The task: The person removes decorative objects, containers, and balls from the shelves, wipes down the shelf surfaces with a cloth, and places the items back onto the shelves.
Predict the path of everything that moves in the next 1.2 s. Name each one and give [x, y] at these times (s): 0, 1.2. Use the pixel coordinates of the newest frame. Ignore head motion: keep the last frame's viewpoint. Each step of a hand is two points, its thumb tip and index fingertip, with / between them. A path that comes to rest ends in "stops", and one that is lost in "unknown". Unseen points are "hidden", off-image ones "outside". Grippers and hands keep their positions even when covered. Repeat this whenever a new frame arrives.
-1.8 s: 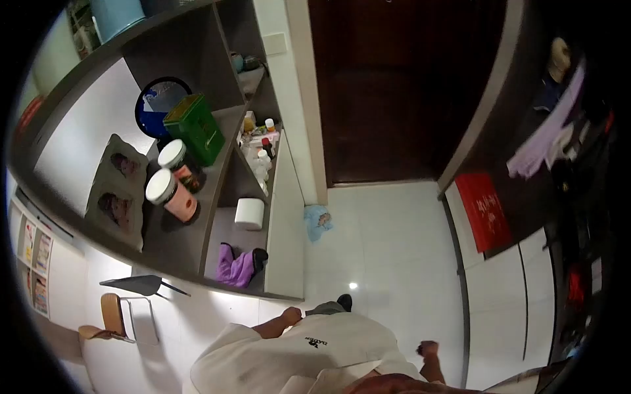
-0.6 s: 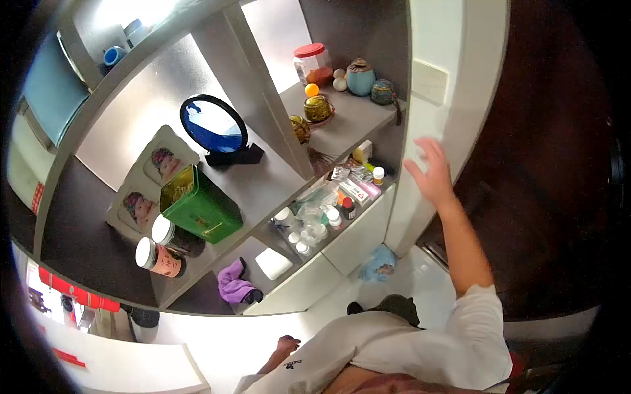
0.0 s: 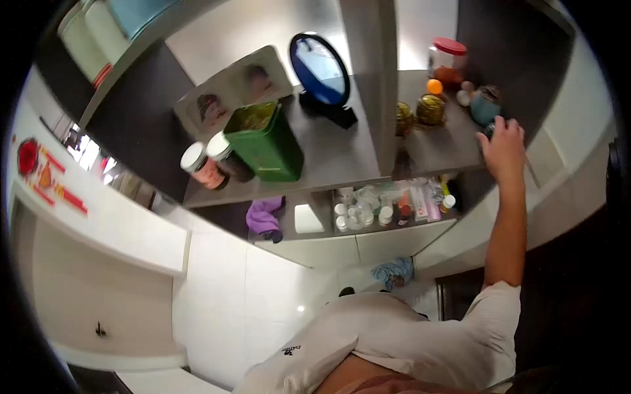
small dark green ceramic jar: [492, 132] [317, 153]
left hand: [301, 336]/[297, 336] [294, 313]/[291, 315]
right hand: [483, 134]/[498, 122] [302, 169]/[313, 129]

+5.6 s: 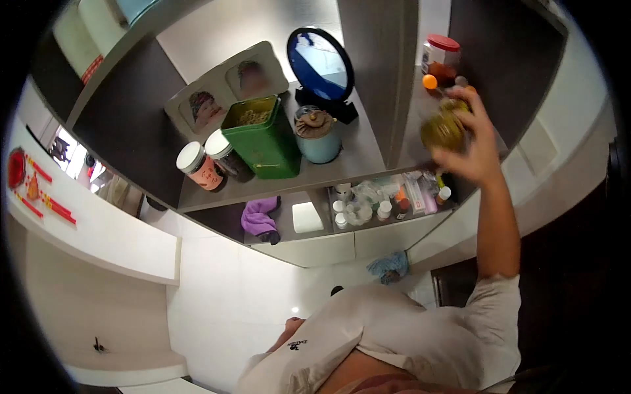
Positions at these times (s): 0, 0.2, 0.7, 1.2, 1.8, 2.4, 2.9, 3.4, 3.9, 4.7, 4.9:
yellow glass jar with tassel: [442, 134] [409, 238] [323, 173] [322, 153] stops
yellow glass jar with tassel: [455, 111] [419, 174] [350, 140] [345, 124] [352, 129] stops
orange and white ping-pong balls: [456, 85] [456, 85] [456, 85] [456, 85] [449, 89] [442, 81] [433, 81] [462, 145] [365, 261] [336, 277] [327, 280]
left hand: [306, 320]/[303, 321] [307, 319]/[302, 320] [304, 314]/[300, 314] [302, 310]/[297, 311] [303, 314]/[300, 315] [306, 313]/[303, 314] [302, 314]/[299, 315] [320, 282]/[326, 277] [352, 235]/[380, 240] [314, 264]/[338, 255] [305, 268]/[327, 258]
right hand: [433, 157]/[440, 119] [404, 261]/[407, 201] [319, 194]/[336, 160] [320, 170]/[337, 133] [448, 91]/[460, 73] [436, 87]/[441, 72] [429, 93]/[428, 80] [443, 157]/[445, 128] [366, 281]/[365, 254] [463, 74]/[481, 58] [430, 55]/[459, 38]

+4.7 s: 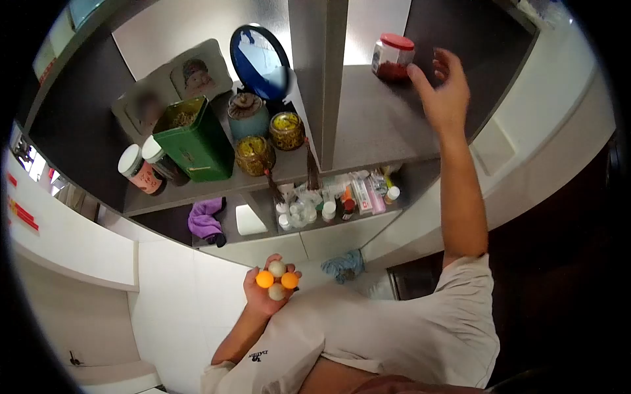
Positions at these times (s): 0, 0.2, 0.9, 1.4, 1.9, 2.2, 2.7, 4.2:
orange and white ping-pong balls: [277, 281] [266, 285] [245, 292] [239, 291] [210, 299] [207, 295] [198, 281] [219, 202]
clear plastic jar with red lid: [392, 57] [392, 57] [407, 67] [167, 235] [118, 192] [124, 181] [127, 172] [127, 172]
left hand: [254, 267]/[278, 258] [245, 272]/[267, 262] [235, 276]/[256, 267] [237, 270]/[254, 267] [210, 282]/[224, 275] [208, 278]/[223, 271] [198, 270]/[213, 260] [224, 198]/[216, 186]
right hand: [410, 72]/[433, 56] [381, 53]/[415, 37] [405, 64]/[434, 40] [171, 291]/[138, 176] [112, 219]/[94, 174] [114, 204]/[101, 159] [179, 267]/[163, 258] [360, 282]/[364, 278]

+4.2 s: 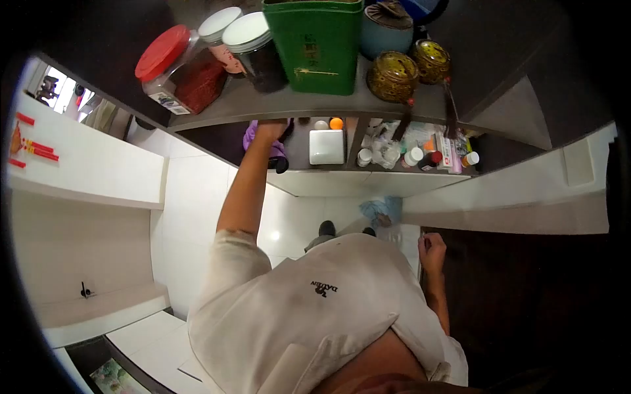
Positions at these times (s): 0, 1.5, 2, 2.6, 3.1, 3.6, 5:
purple and dark gray cloth: [264, 146] [512, 209] [556, 121] [513, 105] [497, 120] [516, 82] [489, 70]
left hand: [293, 118]/[284, 104] [348, 224]/[345, 194] [372, 238]/[375, 217] [388, 236]/[391, 224] [369, 235]/[366, 227] [348, 231]/[343, 225] [362, 224]/[356, 217]
right hand: [420, 241]/[425, 238] [520, 235]/[523, 198] [543, 120]/[551, 100] [490, 114]/[486, 93] [473, 87]/[468, 61] [504, 62]/[507, 57] [488, 40]/[491, 34]

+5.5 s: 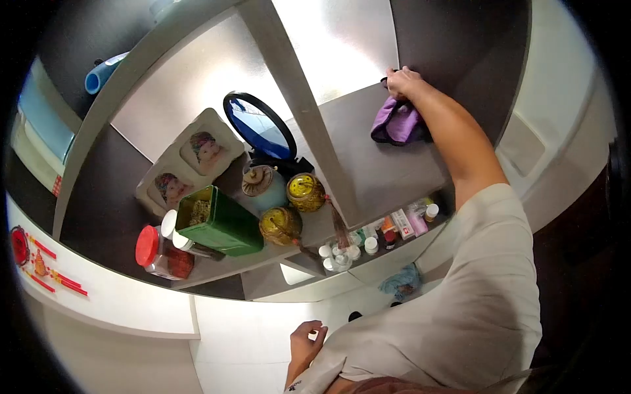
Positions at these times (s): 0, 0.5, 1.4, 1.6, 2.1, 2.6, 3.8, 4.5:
purple and dark gray cloth: [398, 118] [430, 172] [485, 195] [448, 159] [408, 190] [424, 131] [407, 121] [410, 121]
left hand: [326, 327]/[320, 325] [336, 321]/[332, 317] [335, 314]/[331, 310] [340, 314]/[336, 309] [342, 318]/[338, 314] [337, 320]/[333, 316] [331, 322]/[326, 319] [328, 334]/[323, 332]
right hand: [398, 87]/[392, 71] [444, 144]/[447, 135] [491, 129]/[495, 118] [434, 114]/[438, 107] [383, 147]/[376, 141] [398, 100]/[408, 90] [371, 93]/[367, 91] [386, 91]/[384, 89]

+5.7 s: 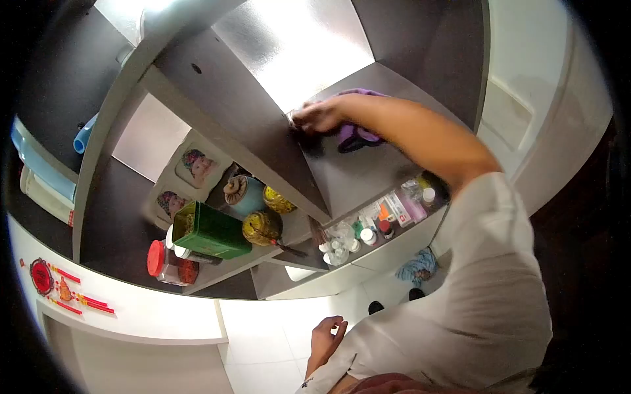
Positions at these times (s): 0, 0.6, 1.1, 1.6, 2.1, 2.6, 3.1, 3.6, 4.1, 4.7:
purple and dark gray cloth: [358, 128] [360, 103] [385, 150] [454, 230] [444, 267] [437, 286] [448, 283] [436, 262] [421, 274] [478, 237]
left hand: [345, 323]/[341, 321] [340, 330]/[336, 329] [356, 315]/[353, 310] [410, 305]/[405, 268] [445, 302]/[437, 254] [421, 281]/[423, 263] [446, 277]/[448, 274] [422, 254]/[443, 240] [399, 252]/[424, 243] [369, 278]/[376, 260]
right hand: [310, 132]/[311, 132] [290, 119]/[284, 114] [356, 212]/[345, 208] [470, 228]/[481, 208] [468, 257]/[473, 242] [464, 255]/[460, 238] [463, 242]/[466, 231] [448, 285]/[466, 259] [436, 287]/[434, 269] [520, 208]/[506, 174]

